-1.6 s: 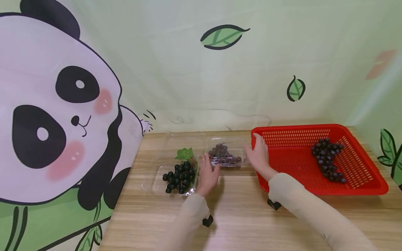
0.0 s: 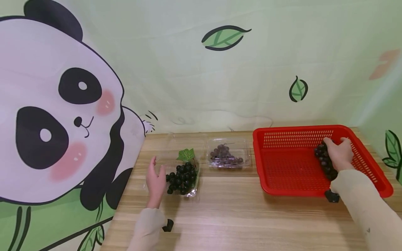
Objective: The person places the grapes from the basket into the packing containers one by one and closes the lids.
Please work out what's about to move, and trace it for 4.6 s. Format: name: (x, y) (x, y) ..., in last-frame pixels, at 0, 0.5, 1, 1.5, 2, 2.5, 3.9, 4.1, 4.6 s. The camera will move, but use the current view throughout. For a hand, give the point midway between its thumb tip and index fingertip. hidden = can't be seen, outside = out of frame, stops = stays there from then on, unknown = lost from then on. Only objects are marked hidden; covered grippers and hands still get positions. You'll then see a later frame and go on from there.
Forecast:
dark purple grape bunch: (325, 159) (328, 160) (327, 158) (326, 157) (324, 154) (321, 154) (314, 153) stops
left hand: (160, 158) (150, 165) (146, 171) (149, 173) stops

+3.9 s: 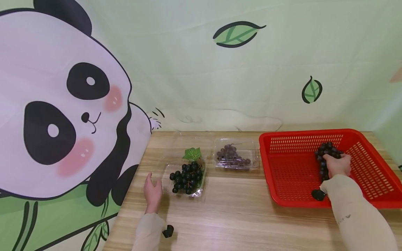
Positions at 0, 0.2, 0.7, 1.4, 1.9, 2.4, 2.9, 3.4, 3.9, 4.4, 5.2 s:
dark purple grape bunch: (327, 158) (327, 158) (326, 159) (322, 160) (318, 161) (317, 161) (317, 162) (316, 162) (316, 163) (317, 162) (312, 161)
right hand: (321, 153) (321, 151) (319, 152) (316, 149) (310, 148) (309, 150) (309, 151) (311, 150) (310, 149) stops

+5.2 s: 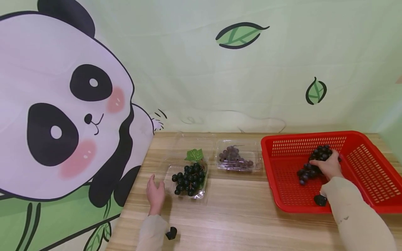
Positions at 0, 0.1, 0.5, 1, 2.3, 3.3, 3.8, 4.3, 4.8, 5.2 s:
dark purple grape bunch: (316, 162) (315, 163) (314, 162) (316, 158) (312, 136) (292, 126) (280, 127) (264, 131) (248, 135) (234, 143)
right hand: (310, 152) (310, 152) (309, 150) (312, 147) (309, 126) (289, 116) (278, 116) (262, 119) (247, 124) (234, 129)

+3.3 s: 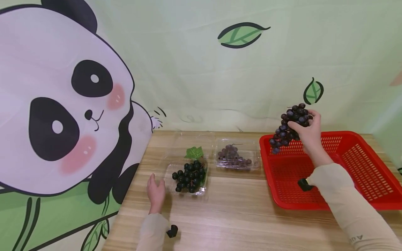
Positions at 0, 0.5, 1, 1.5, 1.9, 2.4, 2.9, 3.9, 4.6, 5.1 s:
dark purple grape bunch: (290, 125) (279, 126) (263, 130) (248, 134) (234, 141) (221, 147) (206, 156) (188, 163) (180, 164) (177, 168)
right hand: (288, 115) (277, 116) (262, 118) (247, 123) (234, 128) (220, 134) (207, 141) (192, 148) (185, 150) (180, 154)

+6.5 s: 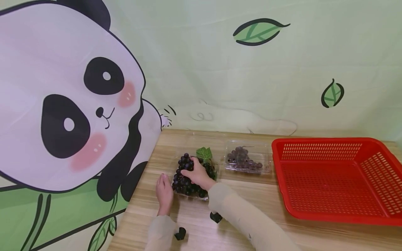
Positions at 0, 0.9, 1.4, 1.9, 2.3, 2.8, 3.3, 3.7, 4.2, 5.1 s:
left hand: (165, 170) (166, 172) (166, 172) (166, 172) (167, 172) (167, 172) (166, 171) (165, 161) (170, 150) (177, 150)
right hand: (185, 161) (187, 161) (187, 161) (185, 163) (184, 166) (184, 170) (196, 163) (211, 158) (212, 160) (209, 168)

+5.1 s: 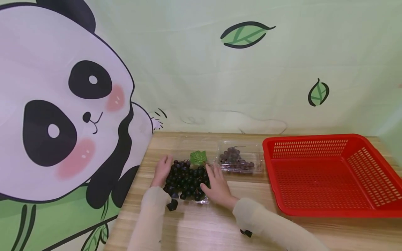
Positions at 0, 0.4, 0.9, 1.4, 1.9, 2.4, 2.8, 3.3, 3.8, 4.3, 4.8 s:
dark purple grape bunch: (177, 178) (176, 179) (175, 184) (175, 189) stops
large clear plastic clamshell container: (187, 182) (187, 182) (186, 186) (187, 192) stops
left hand: (170, 153) (170, 155) (168, 158) (166, 164) (164, 159) (167, 158) (167, 158) (168, 157) (167, 156) (166, 153) (163, 149)
right hand: (201, 170) (200, 173) (200, 177) (200, 183) (204, 166) (201, 164) (203, 161) (203, 158) (203, 155) (204, 152) (206, 146)

